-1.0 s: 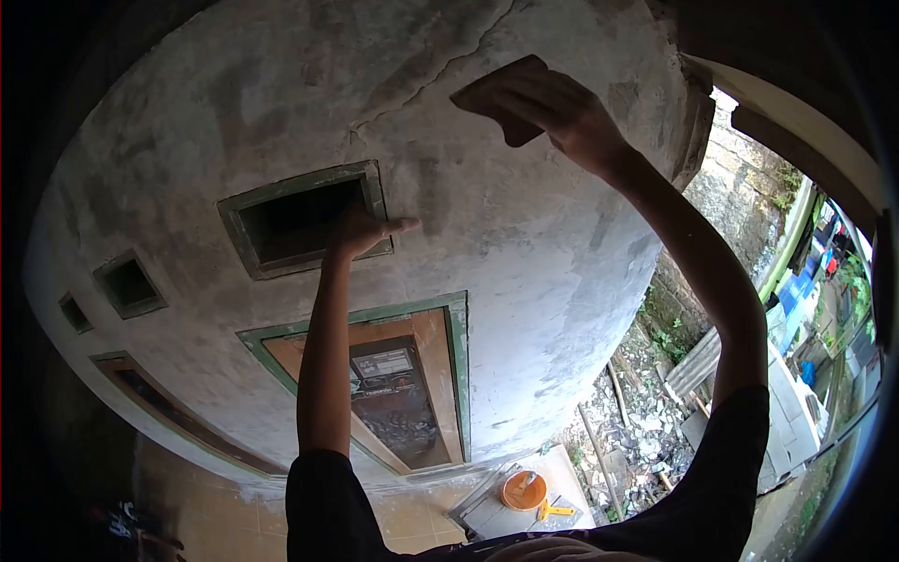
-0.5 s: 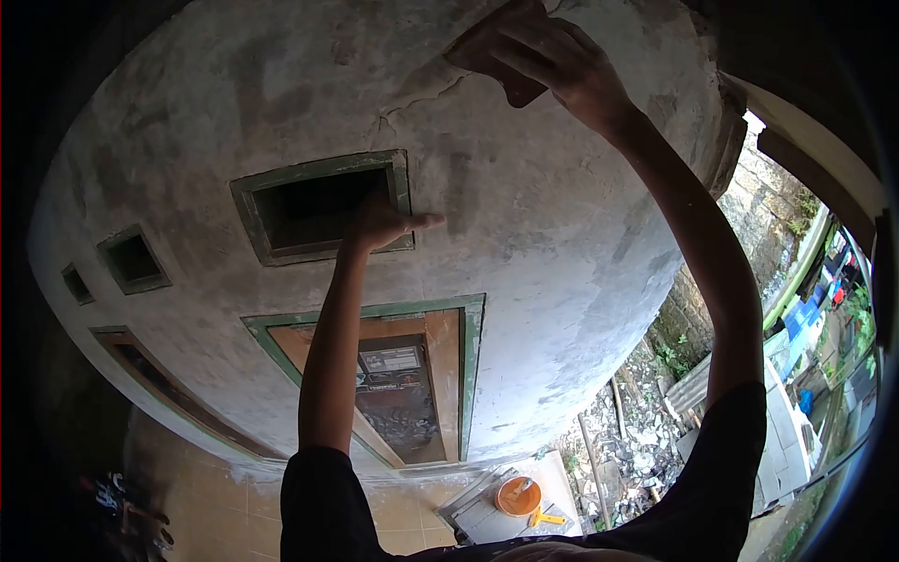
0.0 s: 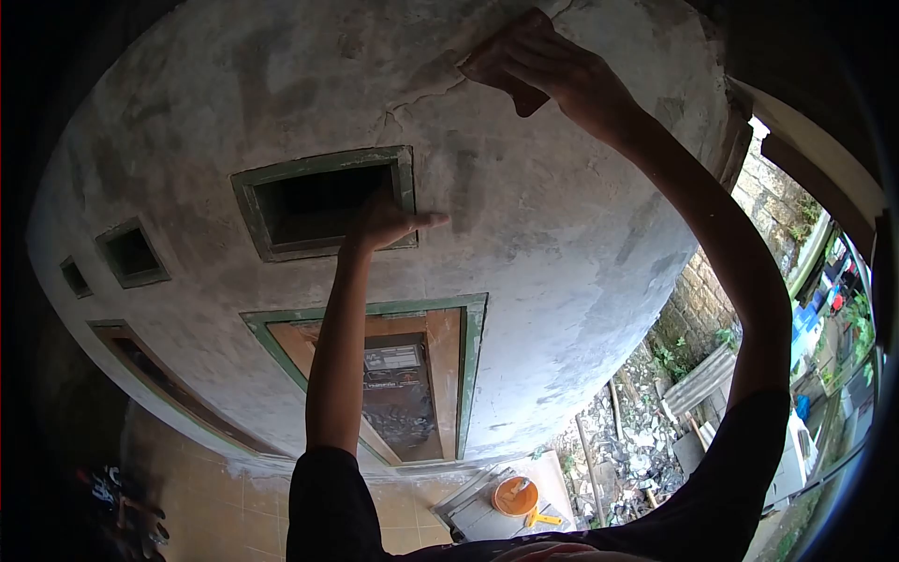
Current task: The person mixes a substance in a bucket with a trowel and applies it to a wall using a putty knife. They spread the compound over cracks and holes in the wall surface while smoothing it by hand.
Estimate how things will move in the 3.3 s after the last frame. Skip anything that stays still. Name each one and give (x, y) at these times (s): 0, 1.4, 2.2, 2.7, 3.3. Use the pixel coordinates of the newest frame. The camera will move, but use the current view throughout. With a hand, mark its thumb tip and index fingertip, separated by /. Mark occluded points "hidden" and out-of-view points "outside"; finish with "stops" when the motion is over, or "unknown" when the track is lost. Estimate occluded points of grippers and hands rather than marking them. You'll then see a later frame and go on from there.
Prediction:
brown sandpaper sheet: (510, 62) (482, 74) (512, 10) (544, 283) (578, 412)
left hand: (445, 226)/(420, 169) (439, 222)/(423, 185) (446, 229)/(430, 183) (443, 226)/(424, 185) (434, 294)/(414, 262)
right hand: (544, 74)/(505, 55) (508, 92)/(481, 62) (546, 23)/outside (565, 302)/(559, 282) (594, 406)/(583, 414)

